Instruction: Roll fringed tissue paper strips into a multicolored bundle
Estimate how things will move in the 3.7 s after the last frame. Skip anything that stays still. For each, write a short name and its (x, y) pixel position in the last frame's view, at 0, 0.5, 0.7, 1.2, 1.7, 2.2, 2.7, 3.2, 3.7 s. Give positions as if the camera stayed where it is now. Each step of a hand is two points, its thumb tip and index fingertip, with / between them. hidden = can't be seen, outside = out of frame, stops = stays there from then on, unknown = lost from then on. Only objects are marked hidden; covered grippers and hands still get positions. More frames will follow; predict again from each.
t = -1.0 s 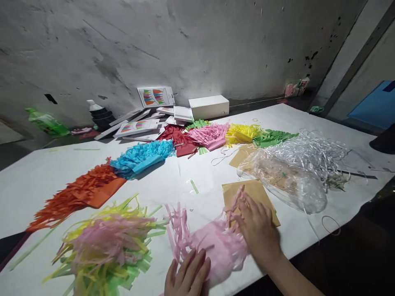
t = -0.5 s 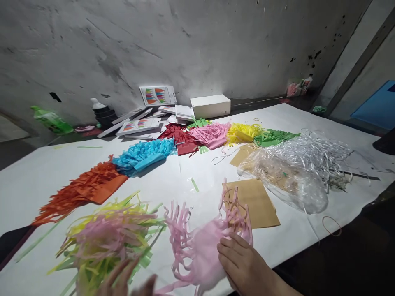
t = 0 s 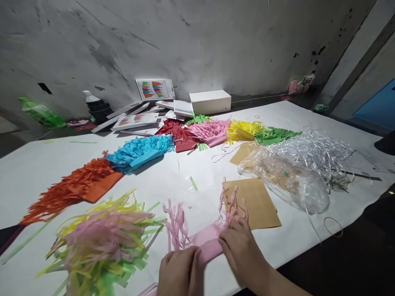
pink fringed tissue paper: (208, 243) (208, 238) (204, 238) (206, 248) (203, 245) (204, 252) (207, 254) (204, 256) (209, 253)
right hand: (224, 238)/(221, 247) (222, 226)/(215, 225) (217, 246)/(209, 244) (220, 250)/(218, 257) (216, 228)/(215, 234) (210, 252)/(211, 256) (220, 243)/(221, 250) (209, 255)/(214, 261) (223, 244)/(223, 252)

